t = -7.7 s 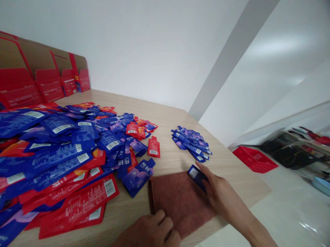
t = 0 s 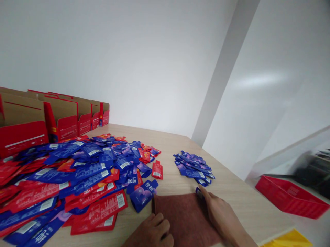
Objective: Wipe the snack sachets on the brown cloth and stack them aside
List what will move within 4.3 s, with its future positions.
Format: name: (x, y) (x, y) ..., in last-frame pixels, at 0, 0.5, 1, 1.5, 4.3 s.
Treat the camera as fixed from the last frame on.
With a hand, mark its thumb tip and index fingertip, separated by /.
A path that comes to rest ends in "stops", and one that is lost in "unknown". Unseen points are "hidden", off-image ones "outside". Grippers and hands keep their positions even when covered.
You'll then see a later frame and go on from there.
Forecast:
blue snack sachet: (200, 194) (165, 210) (200, 207) (171, 217) hidden
right hand: (210, 203)/(197, 186) (167, 226)/(155, 207) (198, 212)/(194, 195) (173, 216)/(168, 197) (223, 215)/(206, 194)

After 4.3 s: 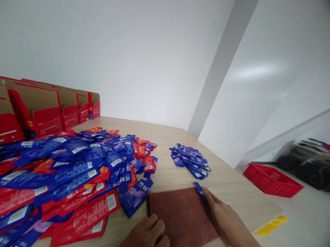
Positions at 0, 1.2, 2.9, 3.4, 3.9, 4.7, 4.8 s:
blue snack sachet: (202, 194) (197, 195) (172, 163) (158, 159) stops
blue snack sachet: hidden hidden hidden (176, 159) (176, 177) (189, 196) (196, 194)
right hand: (218, 207)/(202, 187) (205, 210)/(193, 192) (170, 158)/(172, 156) (174, 165)/(177, 157) (185, 179)/(179, 167) (191, 206)/(183, 192) (196, 203)/(190, 191)

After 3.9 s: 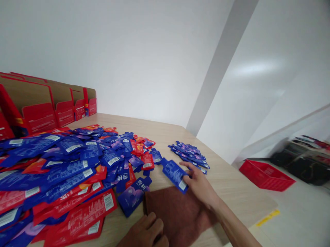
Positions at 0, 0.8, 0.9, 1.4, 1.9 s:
blue snack sachet: (175, 174) (188, 194) (194, 191) (190, 191) (166, 207)
left hand: (166, 232)/(161, 244) (163, 234)/outside (162, 233)/outside outside outside/(168, 245)
right hand: (184, 177)/(178, 164) (189, 203)/(181, 190) (195, 200)/(188, 188) (193, 199)/(179, 182) (168, 219)/(156, 201)

